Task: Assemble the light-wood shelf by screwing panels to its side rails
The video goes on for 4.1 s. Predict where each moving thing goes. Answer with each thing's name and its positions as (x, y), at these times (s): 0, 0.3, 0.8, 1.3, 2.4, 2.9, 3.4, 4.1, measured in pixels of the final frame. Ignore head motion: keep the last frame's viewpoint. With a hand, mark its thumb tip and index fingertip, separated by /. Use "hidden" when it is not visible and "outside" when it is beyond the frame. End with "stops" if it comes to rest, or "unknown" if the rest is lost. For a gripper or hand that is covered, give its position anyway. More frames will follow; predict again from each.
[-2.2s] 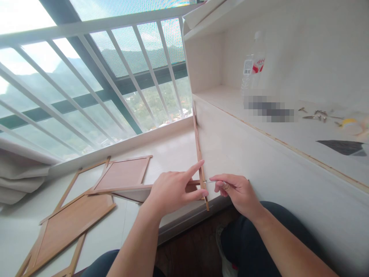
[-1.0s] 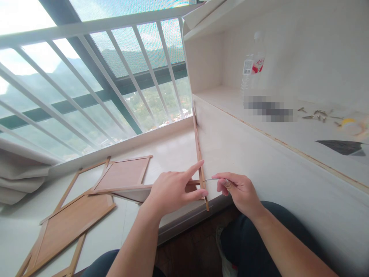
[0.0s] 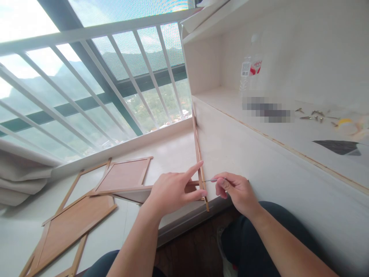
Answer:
right hand: (217, 179)/(211, 184) (216, 178)/(211, 188) (217, 178)/(210, 187) (217, 182)/(209, 182) (217, 182)/(207, 184) (217, 181)/(210, 191) (215, 180)/(209, 195) (216, 182)/(207, 185)

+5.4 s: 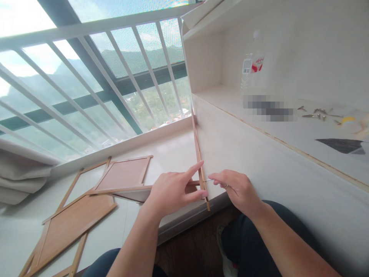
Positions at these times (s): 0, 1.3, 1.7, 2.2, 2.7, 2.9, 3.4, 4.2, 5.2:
right hand: (221, 180)/(208, 180) (214, 171)/(219, 196) (222, 172)/(226, 192) (222, 176)/(223, 184) (219, 178)/(220, 182) (219, 179)/(220, 183) (220, 181)/(221, 186) (220, 180)/(218, 184) (225, 178)/(213, 182)

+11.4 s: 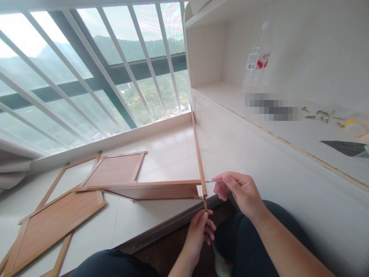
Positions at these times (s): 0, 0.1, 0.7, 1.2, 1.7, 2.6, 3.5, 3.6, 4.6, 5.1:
left hand: (207, 210)/(211, 214) (207, 210)/(211, 213) (209, 212)/(211, 214) (210, 212)/(212, 214) (209, 212)/(212, 214) (210, 212)/(212, 214) (209, 212)/(212, 214) (209, 213)/(212, 214) (207, 211)/(209, 211) (201, 207)/(203, 207)

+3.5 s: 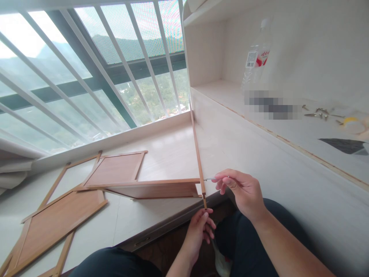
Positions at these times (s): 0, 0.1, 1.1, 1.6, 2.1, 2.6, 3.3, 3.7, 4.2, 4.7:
left hand: (209, 211)/(211, 212) (209, 211)/(212, 212) (207, 210)/(209, 210) (200, 205)/(203, 206) (188, 201)/(198, 211) (188, 202)/(200, 221) (183, 232)/(179, 242) (183, 230)/(184, 232) stops

